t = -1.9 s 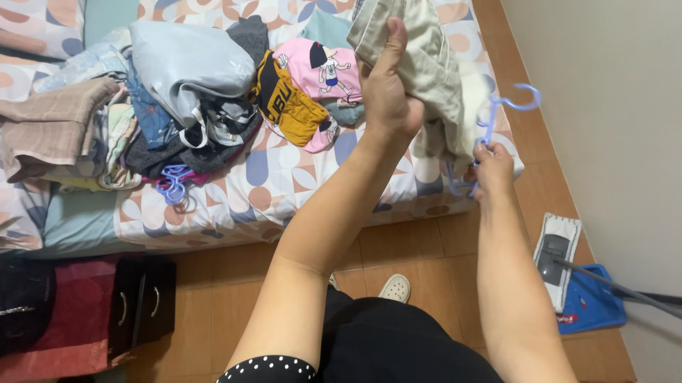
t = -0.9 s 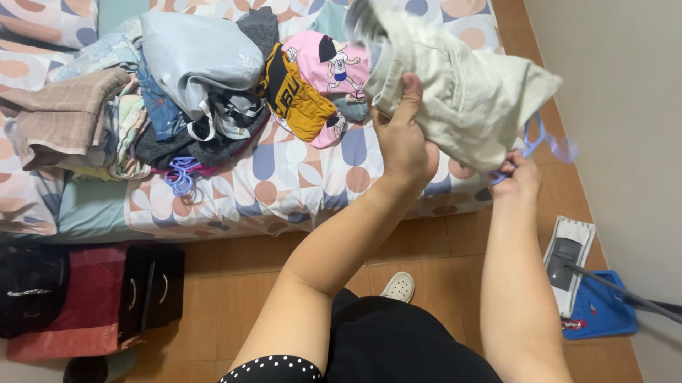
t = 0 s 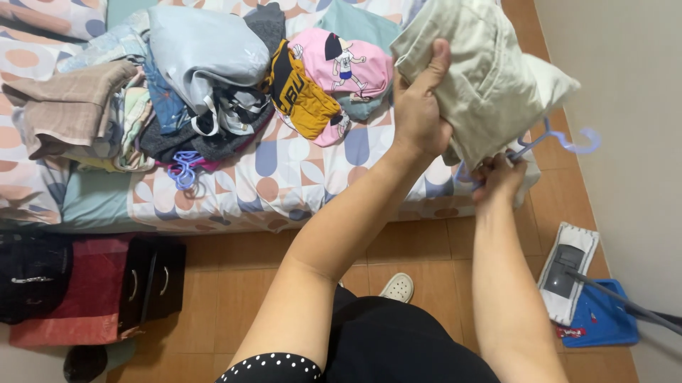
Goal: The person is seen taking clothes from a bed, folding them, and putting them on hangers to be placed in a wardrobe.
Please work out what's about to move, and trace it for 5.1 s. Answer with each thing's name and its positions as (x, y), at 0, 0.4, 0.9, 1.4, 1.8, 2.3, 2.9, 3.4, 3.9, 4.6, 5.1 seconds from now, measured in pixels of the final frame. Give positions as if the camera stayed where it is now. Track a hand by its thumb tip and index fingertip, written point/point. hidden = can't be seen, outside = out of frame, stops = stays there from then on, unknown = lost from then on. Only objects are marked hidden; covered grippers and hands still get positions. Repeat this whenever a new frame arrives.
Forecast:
cream khaki shorts: (490, 83) (455, 94) (424, 155) (420, 147) (399, 154) (410, 154) (399, 145) (405, 132) (415, 137) (406, 147) (411, 143)
blue plastic hanger: (530, 144) (519, 125) (458, 162) (437, 137) (420, 120) (394, 117) (411, 128) (412, 113) stops
left hand: (442, 48)/(441, 39) (383, 67)/(405, 54) (381, 191)/(372, 186) (444, 160)/(436, 157) (416, 143)/(414, 144) (394, 138)/(394, 141) (395, 144)/(386, 139) (405, 172)/(400, 158) (438, 168)/(423, 128) (459, 131)/(457, 127) (486, 117)/(486, 114)
right hand: (496, 149)/(503, 143) (489, 154)/(498, 146) (439, 200)/(451, 185) (460, 184)/(462, 177) (432, 143)/(449, 140) (464, 168)/(465, 168) (460, 155)/(485, 153) (449, 135)/(454, 125) (469, 177)/(469, 167) (463, 198)/(465, 199) (479, 194)/(480, 204)

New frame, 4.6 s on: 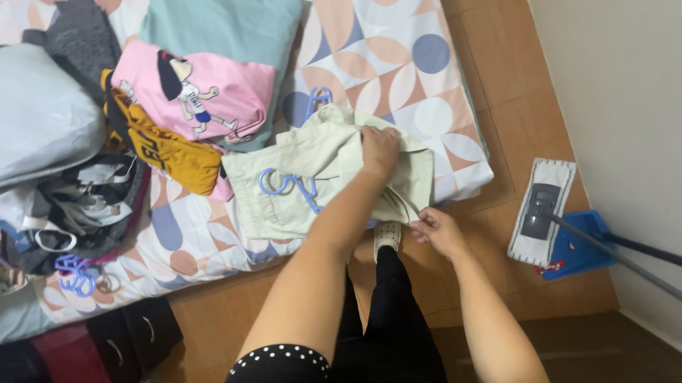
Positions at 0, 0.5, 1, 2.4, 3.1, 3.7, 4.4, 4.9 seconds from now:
cream khaki shorts: (332, 172) (337, 166) (346, 168) (339, 169) (342, 171) (354, 172) (313, 174) (298, 183)
blue plastic hanger: (307, 189) (307, 189) (307, 189) (307, 189) (295, 179) (285, 179) (331, 172) (173, 222)
left hand: (390, 142)/(387, 133) (420, 114)/(421, 104) (312, 160)/(301, 130) (379, 149)/(375, 135) (296, 175)/(296, 176) (270, 205)/(245, 200) (260, 187)/(279, 164) (277, 215)/(272, 190)
right hand: (412, 222)/(415, 221) (431, 210)/(434, 220) (396, 169)/(399, 139) (424, 192)/(444, 189) (335, 210)/(344, 190) (313, 214)/(321, 189) (362, 191)/(361, 182) (316, 193)/(316, 170)

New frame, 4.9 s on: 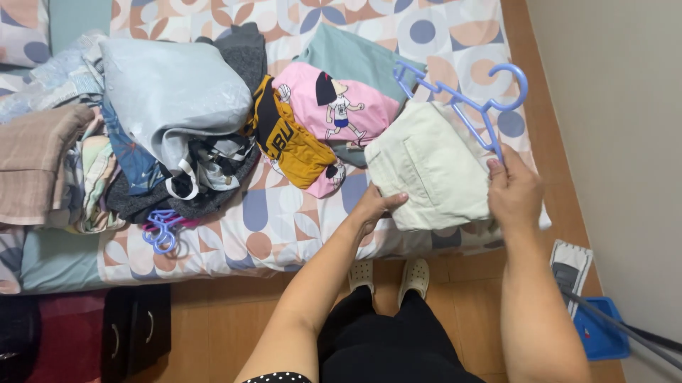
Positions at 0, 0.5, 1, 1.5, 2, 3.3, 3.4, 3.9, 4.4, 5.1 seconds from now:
cream khaki shorts: (432, 170) (468, 169) (475, 161) (477, 169) (470, 163) (459, 180) (456, 183) (480, 124) (469, 153) (473, 124)
blue plastic hanger: (469, 119) (530, 152) (558, 134) (503, 187) (494, 179) (493, 198) (493, 198) (518, 132) (458, 148) (488, 148)
left hand: (406, 193)/(394, 177) (398, 164)/(395, 136) (389, 139)/(403, 138) (410, 136)/(405, 123) (412, 135)/(413, 125) (423, 168)/(429, 149) (433, 173)/(434, 143) (455, 153)/(449, 119) (455, 151)/(443, 102) (486, 181)/(465, 155)
right hand: (490, 160)/(496, 142) (554, 168)/(548, 152) (577, 145)/(573, 135) (511, 167)/(516, 152) (494, 164)/(496, 163) (469, 170)/(476, 175) (469, 169)/(474, 172) (475, 147)/(483, 143) (521, 132)/(514, 130) (498, 128)/(497, 129)

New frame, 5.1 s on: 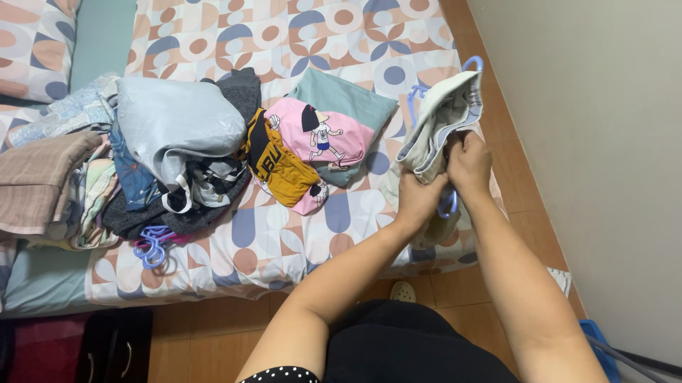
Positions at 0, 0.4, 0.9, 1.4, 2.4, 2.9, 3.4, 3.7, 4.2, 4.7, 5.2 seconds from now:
cream khaki shorts: (437, 133) (441, 117) (427, 104) (438, 98) (389, 144) (324, 174) (246, 209) (187, 284) outside outside outside
blue plastic hanger: (432, 128) (435, 111) (411, 52) (427, 100) (369, 155) (315, 179) (246, 227) (192, 293) outside outside outside
left hand: (446, 174)/(429, 155) (452, 184)/(439, 157) (468, 153)/(456, 131) (419, 160)/(421, 154) (304, 163)/(299, 144) (241, 183)/(209, 133) (219, 218)/(192, 207) (160, 308)/(117, 316) outside outside outside
right hand: (456, 134)/(456, 137) (471, 124)/(467, 117) (478, 100)/(476, 106) (487, 88)/(481, 85) (444, 114)/(436, 108) (369, 132)/(359, 127) (345, 189)/(298, 134) (242, 189)/(231, 167) outside outside outside

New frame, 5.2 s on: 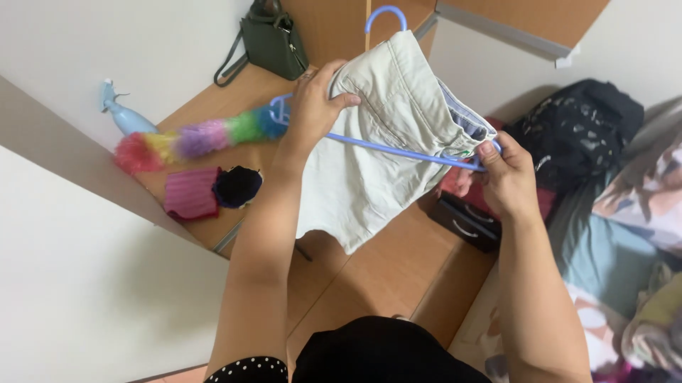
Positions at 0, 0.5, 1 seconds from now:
cream khaki shorts: (378, 138) (460, 48) outside
blue plastic hanger: (389, 147) (470, 59) outside
left hand: (358, 100)/(342, 63) (478, 130)/(476, 99) outside
right hand: (483, 143)/(473, 143) (559, 68)/(544, 68) outside

